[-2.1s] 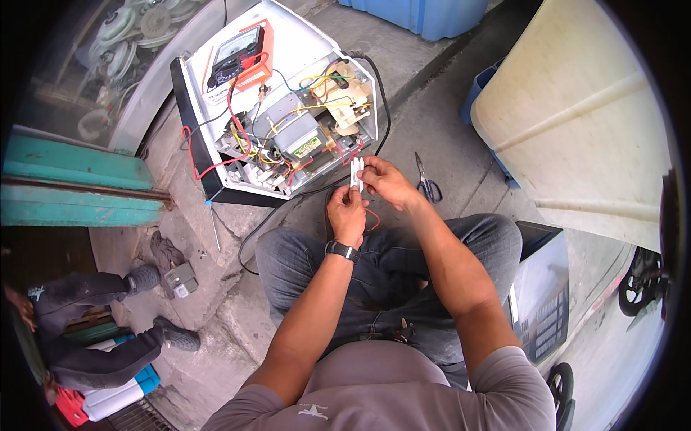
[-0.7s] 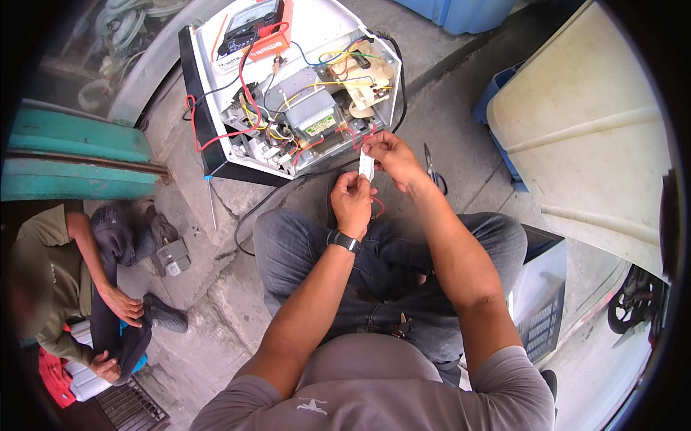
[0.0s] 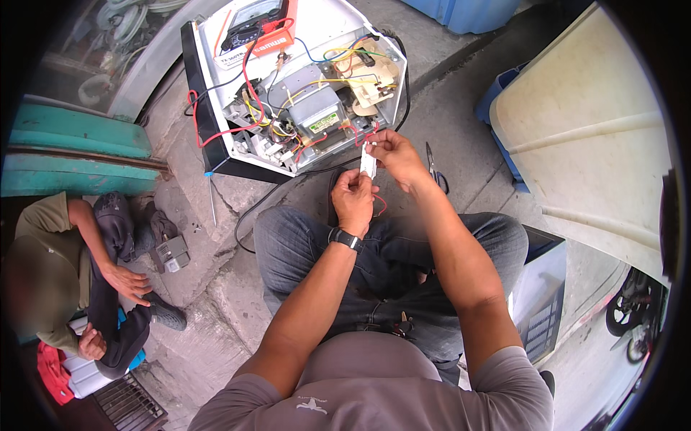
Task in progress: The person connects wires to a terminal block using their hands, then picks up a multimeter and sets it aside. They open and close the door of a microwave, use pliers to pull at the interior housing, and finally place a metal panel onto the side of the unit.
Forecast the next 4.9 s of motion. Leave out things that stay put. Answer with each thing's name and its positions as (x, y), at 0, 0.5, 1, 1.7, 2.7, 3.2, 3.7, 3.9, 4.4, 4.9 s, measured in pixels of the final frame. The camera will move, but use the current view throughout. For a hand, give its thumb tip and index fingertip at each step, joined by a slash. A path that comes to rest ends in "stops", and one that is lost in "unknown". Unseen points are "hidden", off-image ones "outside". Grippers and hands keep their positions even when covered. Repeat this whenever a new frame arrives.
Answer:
white plastic terminal block with red wires: (368, 162) (370, 160) (373, 160) (371, 159) (368, 159) (364, 156) (367, 150) (361, 144) (359, 153) (356, 118)
left hand: (366, 172)/(367, 171) (369, 173)/(369, 171) (372, 175)/(374, 172) (370, 173)/(372, 172) (370, 172)/(372, 171) (366, 171)/(366, 168) (368, 160)/(366, 154) (356, 146)/(357, 144) (359, 168)/(346, 146) (364, 137)/(352, 116)
right hand: (366, 148)/(368, 142) (369, 152)/(367, 142) (372, 152)/(371, 141) (377, 150)/(371, 141) (364, 154)/(366, 146) (366, 150)/(364, 150) (384, 198)/(382, 188) (371, 188)/(371, 169) (364, 153)/(372, 151) (364, 129)/(372, 128)

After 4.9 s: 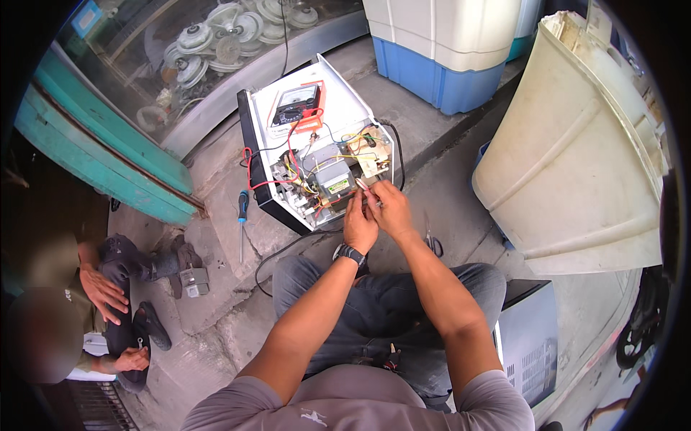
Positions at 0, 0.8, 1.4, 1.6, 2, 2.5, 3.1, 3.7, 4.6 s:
left hand: (368, 203)/(361, 187) (373, 211)/(373, 194) (359, 208)/(348, 190) (360, 206)/(348, 188) (359, 219)/(351, 196) (349, 229)/(350, 214) (295, 191)/(308, 173) (284, 148)/(284, 133) (287, 151)/(286, 139)
right hand: (368, 195)/(374, 195) (370, 205)/(370, 194) (363, 201)/(365, 189) (364, 199)/(365, 188) (365, 196)/(363, 190) (364, 190)/(361, 187) (363, 193)/(361, 183) (362, 196)/(360, 186) (362, 196)/(362, 191)

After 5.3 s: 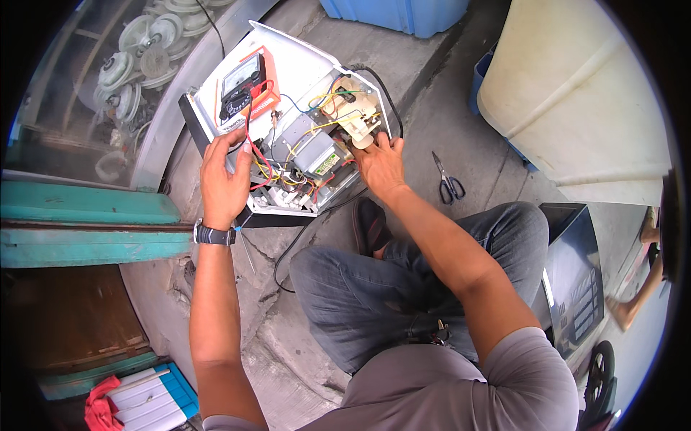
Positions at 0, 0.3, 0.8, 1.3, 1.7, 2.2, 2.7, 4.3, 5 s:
right hand: (361, 157)/(357, 151) (366, 166)/(363, 151) (343, 152)/(336, 140) (351, 158)/(352, 152) (359, 161)/(357, 154) (355, 160)/(354, 154) (354, 159)/(355, 152) (359, 157)/(356, 150) (360, 152)/(361, 147)

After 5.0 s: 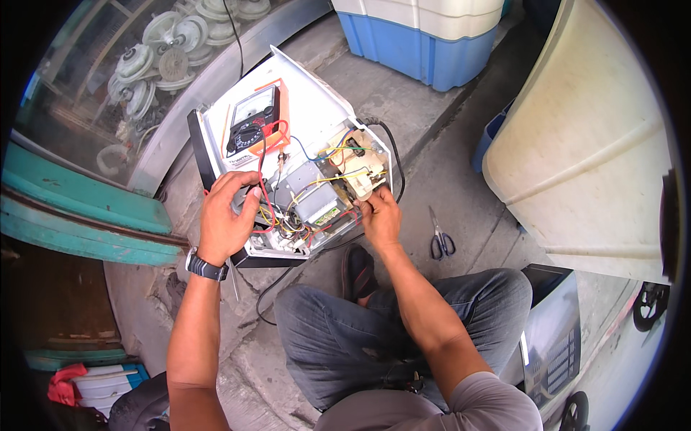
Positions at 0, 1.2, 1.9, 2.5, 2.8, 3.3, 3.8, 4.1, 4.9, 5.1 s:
multimeter in orange box: (257, 120) (257, 120) (263, 100) (69, 276) (113, 308) (208, 279) (211, 277) (209, 281) (197, 297) (197, 297)
black microwave door: (201, 151) (201, 151) (201, 151) (201, 151) (201, 151) (201, 151) (201, 151) (201, 151) (205, 172) (204, 178)
left hand: (254, 192)/(254, 179) (241, 167)/(236, 153) (277, 121)/(233, 117) (59, 323)/(60, 291) (109, 347)/(116, 325) (226, 290)/(199, 285) (233, 286)/(207, 286) (228, 288)/(206, 285) (211, 192)/(230, 187) (212, 202)/(232, 195)
right hand: (360, 202)/(361, 197) (368, 213)/(370, 206) (400, 258)/(400, 247) (391, 265)/(393, 254) (388, 270)/(390, 258) (395, 271)/(397, 259) (378, 241)/(379, 242) (367, 219)/(364, 218) (362, 211)/(352, 211) (365, 208)/(354, 208)

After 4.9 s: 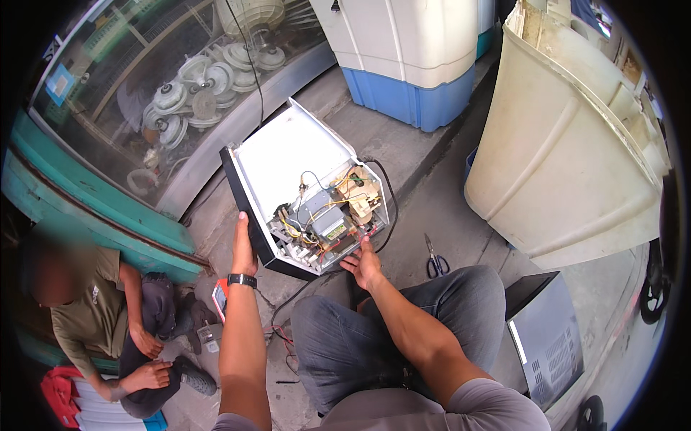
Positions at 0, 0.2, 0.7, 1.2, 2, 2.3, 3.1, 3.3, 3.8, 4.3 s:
white microwave oven without cover: (303, 191) (304, 192) (316, 178) (318, 168) (321, 171) (328, 166) (335, 170) (320, 171) stops
black microwave door: (238, 196) (238, 200) (271, 201) (276, 201) (267, 226) (229, 251) (192, 308) (192, 305) (207, 285) (201, 285)
left hand: (242, 213)/(256, 212) (243, 220)/(258, 218) (281, 214)/(282, 210) (333, 208)/(299, 207) (324, 260)/(281, 246) (265, 299)/(236, 273) (188, 331)/(176, 308) (192, 333)/(176, 302) (214, 323)/(196, 298) (210, 333)/(197, 303)
right hand: (366, 236)/(357, 238) (368, 233)/(359, 235) (389, 195)/(380, 201) (408, 171)/(395, 186) (386, 212)/(395, 190) (409, 162)/(411, 152) (424, 144)/(424, 140) (391, 189)/(392, 170) (366, 181)/(368, 170) (366, 216)/(370, 207)

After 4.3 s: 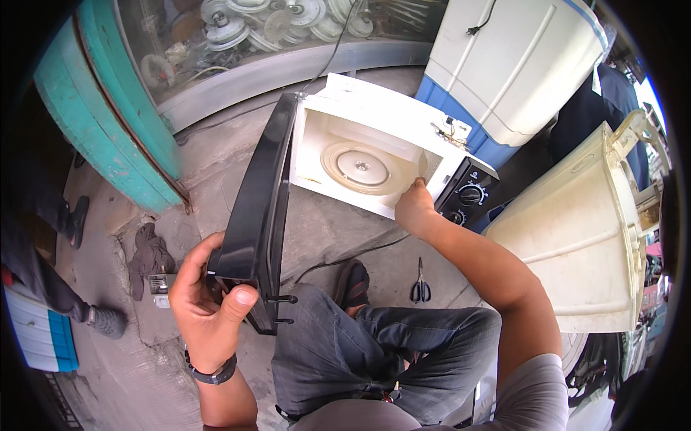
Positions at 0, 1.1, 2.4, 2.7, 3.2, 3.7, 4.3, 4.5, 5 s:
black microwave door: (262, 205) (273, 216) (247, 224) (260, 212) stops
blue-handled scissors: (420, 284) (420, 284) (426, 276) (434, 274) (412, 290) (386, 261) (334, 204) (326, 201) (331, 206)
left hand: (255, 291)/(221, 233) (271, 315)/(238, 272) (206, 319)/(190, 282) (184, 296)/(161, 264) (327, 242)/(318, 224) (324, 201)/(317, 188) (313, 202)/(304, 185) (314, 202)/(306, 187) (304, 202)/(297, 188)
right hand: (407, 216)/(410, 209) (322, 209)/(315, 183) (424, 284)/(429, 278) (432, 284)/(436, 279) (420, 287)/(422, 284) (424, 288)/(427, 282) (334, 203)/(339, 193) (327, 206)/(331, 197) (331, 207)/(332, 197)

